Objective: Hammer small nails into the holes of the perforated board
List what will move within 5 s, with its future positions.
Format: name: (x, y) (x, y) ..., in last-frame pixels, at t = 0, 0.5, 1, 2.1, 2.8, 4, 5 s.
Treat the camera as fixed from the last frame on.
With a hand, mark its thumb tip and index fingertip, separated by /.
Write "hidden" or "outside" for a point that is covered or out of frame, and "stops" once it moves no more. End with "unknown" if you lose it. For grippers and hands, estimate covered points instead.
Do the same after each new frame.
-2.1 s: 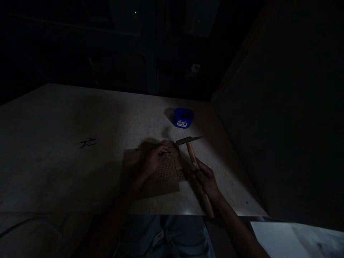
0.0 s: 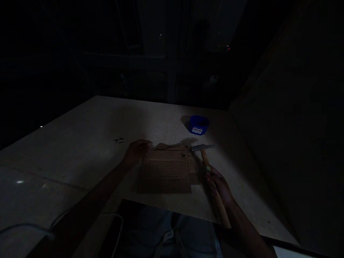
hammer with wooden handle: (210, 176) (210, 175) (209, 175) (203, 173) (200, 172) (195, 169) (193, 169)
small dark nail: (149, 145) (161, 161) (165, 162) (182, 153) (182, 153) (179, 152) hidden
left hand: (150, 144)/(151, 145) (158, 162)/(163, 160) (162, 163)/(166, 165) (180, 154)/(181, 152) (180, 155)/(182, 155) (180, 157)/(182, 149) (180, 157)/(182, 153)
right hand: (205, 172)/(204, 168) (206, 173)/(203, 165) (206, 173)/(202, 166) (200, 171)/(197, 164) (198, 171)/(195, 165) (195, 174)/(189, 162) (193, 175)/(187, 167)

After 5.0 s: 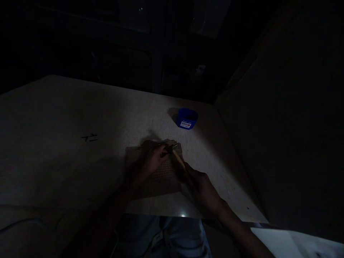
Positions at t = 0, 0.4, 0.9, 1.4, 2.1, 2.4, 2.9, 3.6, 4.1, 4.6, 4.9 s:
hammer with wooden handle: (184, 169) (187, 170) (188, 169) (183, 175) (187, 177) (187, 177) (190, 177) (193, 179) (192, 177) stops
small dark nail: (93, 140) (93, 140) (93, 140) (93, 140) (93, 140) (93, 140) (93, 140) (87, 144) (109, 140) (142, 146) (161, 150)
left hand: (168, 155)/(170, 150) (168, 155)/(170, 149) (168, 154)/(171, 152) (168, 153)/(169, 155) (170, 153)/(173, 151) (171, 153)/(172, 151) (161, 154)/(165, 149) (88, 145)/(92, 143) (107, 138)/(111, 141) unknown
right hand: (185, 176)/(177, 167) (185, 173)/(179, 162) (186, 174)/(181, 161) (182, 175)/(175, 175) (184, 175)/(179, 173) (184, 175)/(179, 172) (188, 175)/(183, 175) (191, 176)/(186, 174) (190, 174)/(185, 174) (189, 173)/(183, 172) (188, 173)/(183, 169)

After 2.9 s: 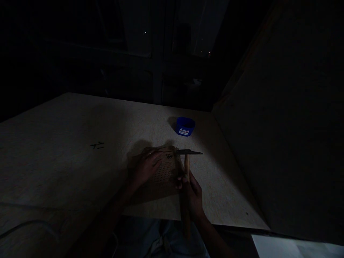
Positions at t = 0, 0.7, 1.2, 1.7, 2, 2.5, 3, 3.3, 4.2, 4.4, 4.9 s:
small dark nail: (101, 148) (94, 151) (114, 147) (143, 152) (162, 155) (165, 153) (168, 155) stops
left hand: (160, 159)/(164, 154) (96, 151)/(99, 149) (113, 145)/(116, 147) unknown

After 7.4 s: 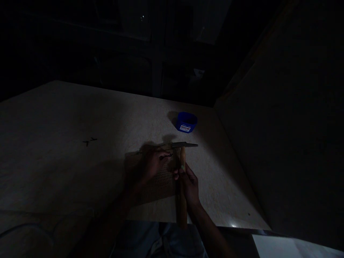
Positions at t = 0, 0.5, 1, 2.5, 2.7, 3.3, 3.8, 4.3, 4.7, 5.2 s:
small dark nail: (85, 141) (85, 141) (85, 141) hidden hidden (82, 148) (118, 154) (161, 154) stops
left hand: (168, 157)/(170, 156) (170, 156)/(172, 155) (170, 156)/(171, 155) (99, 151)/(96, 144) (86, 151)/(84, 146) (83, 150)/(84, 146) (118, 149)/(116, 148) (161, 155)/(165, 152) stops

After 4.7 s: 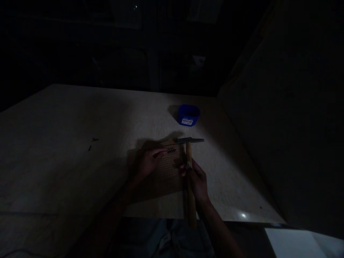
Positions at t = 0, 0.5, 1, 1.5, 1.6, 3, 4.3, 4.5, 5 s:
hammer with wooden handle: (190, 169) (189, 169) (188, 169) (179, 167) (183, 170) (186, 163) (182, 168) (184, 169) (186, 172)
left hand: (164, 152)/(168, 151) (166, 152)/(169, 148) (166, 153)/(170, 150) (167, 154)/(168, 150) (167, 154)/(167, 149) (166, 153)/(169, 150) (171, 152)/(173, 150) (170, 152)/(172, 150) (151, 154)/(153, 143)
right hand: (186, 165)/(182, 164) (185, 165)/(181, 164) (185, 167)/(181, 167) (177, 174)/(172, 167) (180, 173)/(175, 162) (182, 163)/(178, 160) (180, 165)/(176, 165) (181, 165)/(176, 164) (182, 168)/(178, 167)

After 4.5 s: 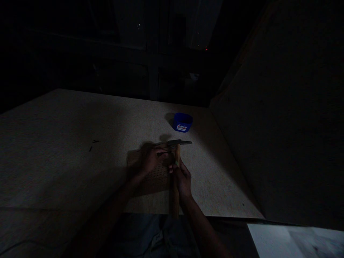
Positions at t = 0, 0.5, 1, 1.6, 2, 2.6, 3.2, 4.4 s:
small dark nail: (91, 149) (91, 149) (86, 151) (148, 152) (160, 152) stops
left hand: (166, 154)/(168, 153) (149, 155)/(151, 145) (89, 151)/(92, 153) (147, 150)/(149, 152) (159, 154)/(163, 153) (160, 153)/(162, 151) (162, 154)/(165, 153) (161, 154)/(162, 150)

